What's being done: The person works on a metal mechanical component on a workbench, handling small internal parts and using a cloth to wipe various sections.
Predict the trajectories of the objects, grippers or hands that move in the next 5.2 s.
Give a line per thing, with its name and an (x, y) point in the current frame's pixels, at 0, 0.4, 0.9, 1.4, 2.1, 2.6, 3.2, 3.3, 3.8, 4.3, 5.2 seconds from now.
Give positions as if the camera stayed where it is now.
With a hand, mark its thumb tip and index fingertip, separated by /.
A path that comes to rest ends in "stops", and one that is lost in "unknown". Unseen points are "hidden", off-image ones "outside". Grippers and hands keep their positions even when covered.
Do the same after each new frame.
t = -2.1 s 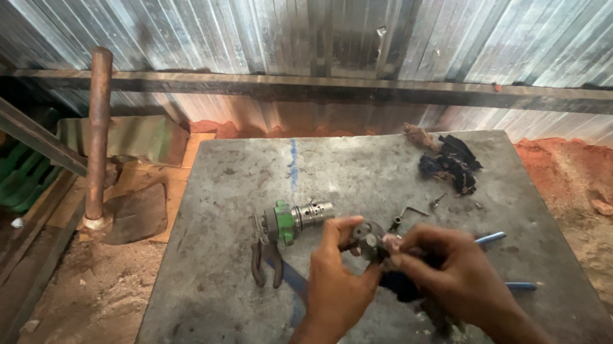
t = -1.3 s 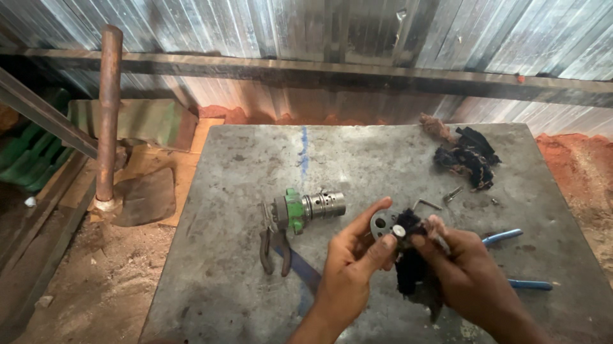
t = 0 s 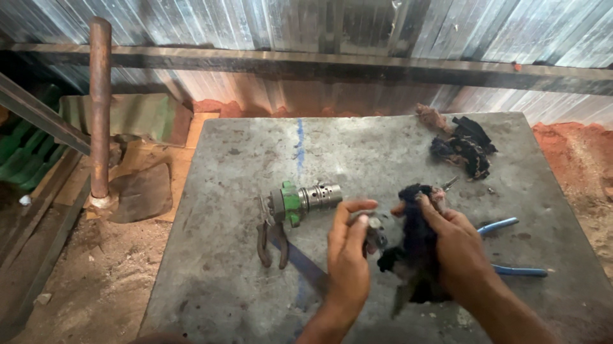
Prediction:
round metal disc part with holes and shaft: (372, 231) (389, 238) (368, 236) (380, 226) (368, 179) (376, 136) (373, 176) (370, 175) (371, 178) (365, 187) (331, 165)
long black wiping rag: (415, 247) (410, 251) (393, 264) (418, 250) (399, 210) (419, 189) (420, 221) (413, 216) (407, 211) (395, 202) (373, 182)
left hand: (363, 218)/(375, 206) (378, 223)/(390, 223) (351, 214)/(366, 209) (360, 204)/(377, 212) (373, 172)/(373, 170) (385, 139)/(379, 134) (379, 187)/(382, 166) (377, 188)/(378, 165) (377, 189)/(376, 163) (398, 212)/(381, 164) (364, 166)/(352, 151)
right hand: (423, 199)/(402, 211) (398, 220)/(393, 220) (380, 239)/(368, 227) (433, 200)/(430, 212) (390, 175)/(386, 171) (404, 144)/(399, 147) (389, 190)/(384, 177) (386, 189)/(381, 175) (393, 183)/(383, 173) (386, 174)/(392, 175) (345, 205)/(340, 191)

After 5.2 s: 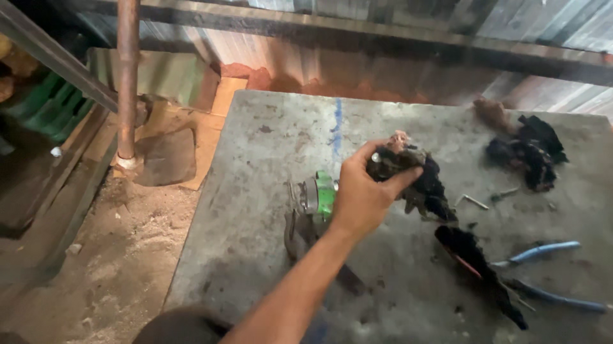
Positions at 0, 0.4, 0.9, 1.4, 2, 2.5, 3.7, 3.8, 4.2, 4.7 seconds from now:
round metal disc part with holes and shaft: (379, 164) (377, 166) (378, 155) (376, 163) (381, 163) (383, 174) (420, 199) (422, 205) (405, 182) (430, 201)
long black wiping rag: (427, 189) (423, 181) (423, 170) (423, 176) (416, 176) (440, 188) (445, 214) (442, 206) (490, 185) (444, 224)
left hand: (419, 170)/(407, 151) (413, 169)/(403, 150) (413, 158)/(402, 139) (415, 163)/(403, 144) (415, 172)/(407, 150) (396, 177)/(380, 150) (417, 210)/(413, 152) (424, 223)/(417, 152) (428, 197)/(411, 160) (440, 226)/(438, 181)
right hand: (393, 213)/(387, 195) (389, 206)/(385, 182) (395, 224)/(391, 188) (407, 231)/(406, 186) (421, 223)/(423, 164) (448, 176)/(439, 153) (443, 197)/(431, 175) (445, 199)/(433, 176) (501, 157)/(504, 131) (443, 190)/(434, 186)

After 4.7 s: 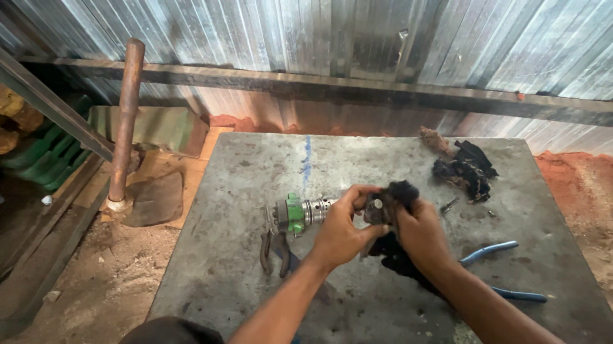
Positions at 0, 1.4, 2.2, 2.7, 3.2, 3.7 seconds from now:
round metal disc part with holes and shaft: (377, 210) (380, 216) (367, 197) (384, 209) (339, 203) (365, 223)
long black wiping rag: (398, 234) (404, 225) (431, 202) (422, 205) (433, 187) (386, 238)
left hand: (387, 231)/(382, 192) (397, 231)/(383, 197) (385, 215)/(371, 180) (398, 229)/(388, 196) (328, 186)/(352, 191) (354, 201)/(375, 213)
right hand: (394, 203)/(388, 201) (396, 204)/(387, 200) (441, 168)/(438, 160) (414, 178)/(412, 172) (440, 163)/(443, 151) (371, 216)/(369, 209)

